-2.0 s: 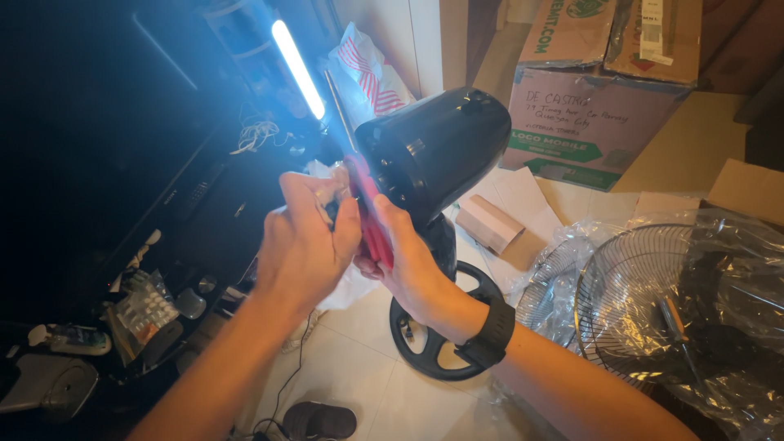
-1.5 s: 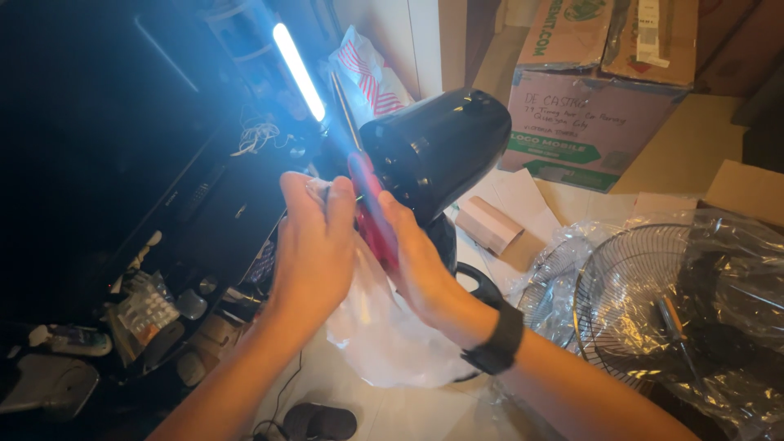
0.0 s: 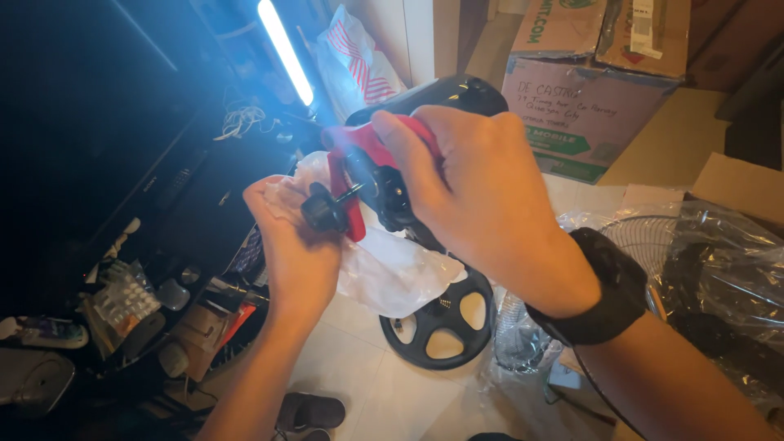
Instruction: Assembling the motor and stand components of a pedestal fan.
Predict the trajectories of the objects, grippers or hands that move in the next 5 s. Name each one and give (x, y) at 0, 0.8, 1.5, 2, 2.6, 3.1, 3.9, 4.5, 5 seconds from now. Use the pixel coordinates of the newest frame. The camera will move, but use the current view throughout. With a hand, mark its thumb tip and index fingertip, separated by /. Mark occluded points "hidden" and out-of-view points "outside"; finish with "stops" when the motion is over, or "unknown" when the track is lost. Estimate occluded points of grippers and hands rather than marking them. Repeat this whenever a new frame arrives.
red-handled scissors: (350, 147) (327, 165) (320, 176) (322, 178) (317, 177) (322, 174) (354, 147) (347, 155) (330, 117)
translucent plastic bag: (374, 260) (369, 294) (355, 294) (358, 300) (357, 297) (364, 285) (378, 265) (378, 269) (363, 251)
black fan blade knob: (323, 209) (315, 208) (297, 223) (294, 225) (289, 230) (290, 228) (319, 217) (327, 216) (325, 212)
left hand: (337, 223)/(292, 184) (331, 226)/(312, 200) (346, 245)/(303, 204) (350, 253)/(296, 201) (356, 234)/(313, 202) (352, 227)/(314, 196) (347, 223)/(304, 203) (341, 226)/(301, 203) (322, 200)/(292, 174)
right hand: (383, 124)/(402, 143) (374, 255)/(359, 170) (375, 264)/(363, 205) (374, 256)/(361, 203) (371, 245)/(352, 175) (380, 237)/(361, 187) (428, 180)/(438, 153) (421, 185)/(429, 158) (386, 166)/(396, 121)

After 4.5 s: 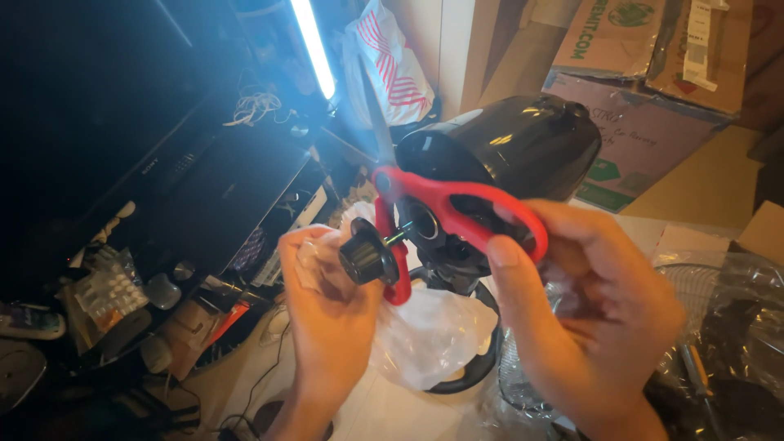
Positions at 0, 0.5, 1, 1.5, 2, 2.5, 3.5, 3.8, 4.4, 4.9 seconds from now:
red-handled scissors: (405, 194) (398, 150) (383, 155) (371, 168) (375, 170) (384, 180) (391, 177) (392, 176) (390, 179) (383, 185)
translucent plastic bag: (419, 325) (408, 306) (393, 310) (405, 313) (411, 318) (423, 328) (432, 330) (428, 322) (427, 327) (424, 329)
black fan blade knob: (366, 254) (368, 253) (373, 246) (377, 238) (382, 235) (380, 241) stops
left hand: (380, 267)/(338, 236) (366, 239)/(333, 203) (375, 244)/(346, 213) (393, 252)/(356, 219) (413, 255)/(364, 221) (406, 273)/(379, 220) (415, 256)/(390, 220) (426, 246)/(397, 222) (431, 253)/(399, 219) (427, 259)/(390, 221)
right hand: (503, 252)/(516, 219) (469, 228)/(491, 175) (421, 294)/(432, 165) (405, 268)/(412, 153) (410, 255)/(417, 156) (450, 249)/(422, 166) (442, 271)/(432, 161) (424, 252)/(427, 166) (431, 243)/(431, 179) (430, 270)/(414, 172)

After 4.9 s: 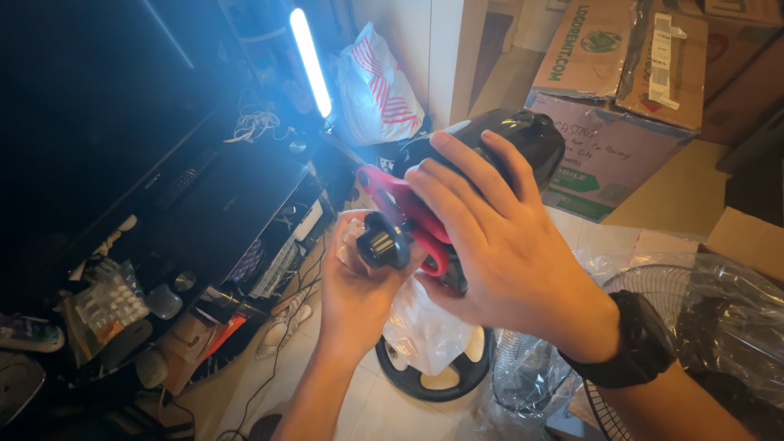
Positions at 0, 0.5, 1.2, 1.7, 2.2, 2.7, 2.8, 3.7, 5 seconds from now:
red-handled scissors: (385, 190) (387, 186) (384, 195) (379, 194) (386, 192) (389, 192) (388, 191) (393, 200) (403, 185)
translucent plastic bag: (423, 318) (424, 321) (388, 292) (433, 319) (428, 326) (437, 317) (437, 315) (439, 314) (430, 322)
left hand: (424, 256)/(391, 223) (402, 262)/(382, 221) (327, 233)/(335, 216) (392, 264)/(378, 204) (392, 260)/(380, 204) (401, 259)/(391, 226) (407, 250)/(394, 232) (406, 246)/(400, 229) (396, 248)/(386, 233)
right hand: (428, 264)/(413, 176) (417, 231)/(419, 173) (418, 252)/(417, 179) (433, 240)/(407, 181) (428, 302)/(418, 179) (419, 246)/(425, 182) (419, 243)/(421, 181) (417, 227)/(416, 189) (435, 251)/(418, 186)

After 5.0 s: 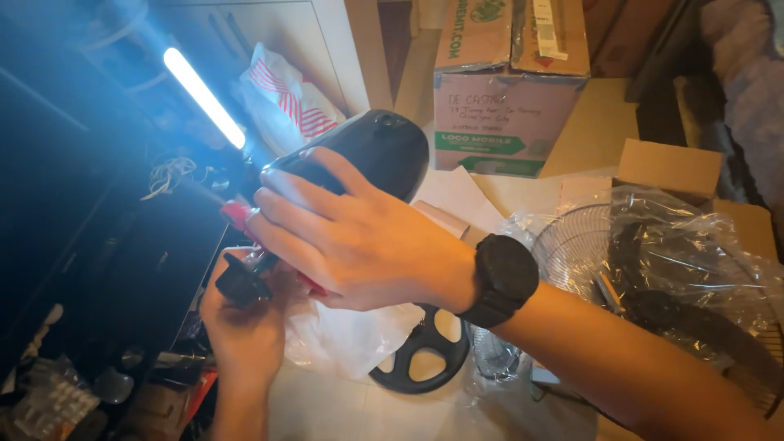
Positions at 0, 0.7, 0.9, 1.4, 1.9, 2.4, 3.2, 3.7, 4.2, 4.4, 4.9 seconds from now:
red-handled scissors: (241, 217) (236, 229) (236, 227) (238, 223) (229, 218) (231, 226) (129, 236) (294, 324) (282, 312) (281, 308) (183, 306)
translucent plastic bag: (343, 333) (327, 348) (290, 322) (262, 301) (294, 327) (337, 320) (240, 328) (298, 422) (308, 422) (304, 425) (304, 392)
left hand: (290, 272)/(275, 260) (252, 282)/(255, 259) (172, 281)/(185, 263) (270, 291)/(199, 235) (280, 280)/(217, 229) (174, 293)/(216, 274) (148, 246)/(134, 231) (293, 326)/(289, 314) (283, 326)/(281, 315) (281, 324)/(285, 315) (184, 315)/(190, 305)
right hand: (305, 268)/(250, 215) (291, 268)/(245, 211) (294, 258)/(246, 209) (299, 275)/(243, 207) (288, 262)/(239, 212) (293, 244)/(246, 207) (320, 269)/(289, 228) (331, 319)/(339, 300) (331, 311)/(341, 300) (338, 295)/(342, 288) (359, 314)/(351, 297)

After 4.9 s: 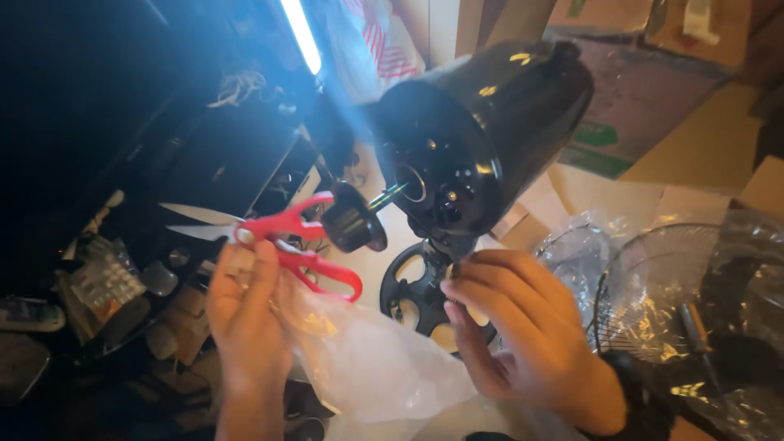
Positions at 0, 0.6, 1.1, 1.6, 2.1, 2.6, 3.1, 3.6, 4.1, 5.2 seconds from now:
red-handled scissors: (266, 236) (259, 219) (250, 231) (319, 297) (354, 295) (378, 286) (369, 301) (367, 309) (343, 296) (464, 408)
translucent plastic bag: (365, 355) (381, 330) (364, 333) (336, 370) (345, 372) (362, 362) (345, 377) (342, 386) (341, 388) (397, 429)
left hand: (266, 246)/(272, 237) (260, 225)/(281, 215) (246, 236)/(265, 222) (298, 293)/(306, 266) (342, 308)/(345, 289) (371, 305)/(355, 286) (363, 318)/(361, 299) (358, 323)/(356, 309) (340, 309)/(340, 294) outside/(437, 399)
right hand: (454, 296)/(453, 276) (407, 229)/(414, 204) (441, 296)/(430, 280) (445, 308)/(441, 288) (402, 310)/(413, 288) (412, 302)/(424, 299) (353, 218)/(357, 214) (363, 234)/(354, 223) (425, 330)/(426, 297) (434, 437)/(447, 382)

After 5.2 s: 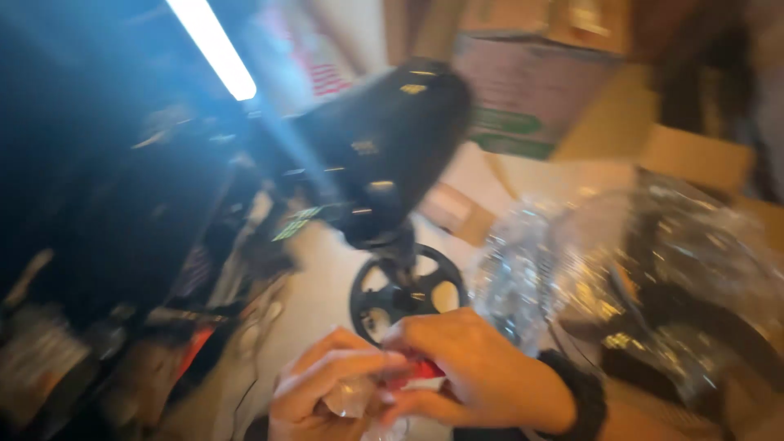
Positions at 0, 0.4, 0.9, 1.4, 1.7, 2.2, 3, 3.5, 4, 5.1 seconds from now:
red-handled scissors: (416, 370) (751, 342) (703, 286) (581, 299) (599, 337) stops
translucent plastic bag: (361, 404) (560, 378) (525, 347) (420, 285) (365, 303) (231, 222) (302, 222) (327, 276) (269, 284) (288, 312)
black fan blade knob: (270, 249) (270, 249) (270, 249) (270, 249) (270, 249) (279, 236) (291, 219) (279, 191) hidden hidden
left hand: (404, 407)/(393, 369) (570, 332)/(558, 299) (491, 286)/(482, 300) (373, 273)/(363, 285) (297, 282)/(303, 285) (151, 268)/(231, 206) (321, 245)/(281, 179) (298, 209)/(256, 167) (279, 145)/(237, 126) (158, 253)/(197, 200)
right hand: (396, 403)/(402, 353) (562, 340)/(576, 306) (572, 273)/(584, 273) (574, 270)/(596, 265) (564, 247)/(577, 250) (319, 206)/(294, 190) (327, 194)/(316, 194) (325, 197)/(298, 180) (273, 227)/(237, 90) (321, 204)/(316, 198)

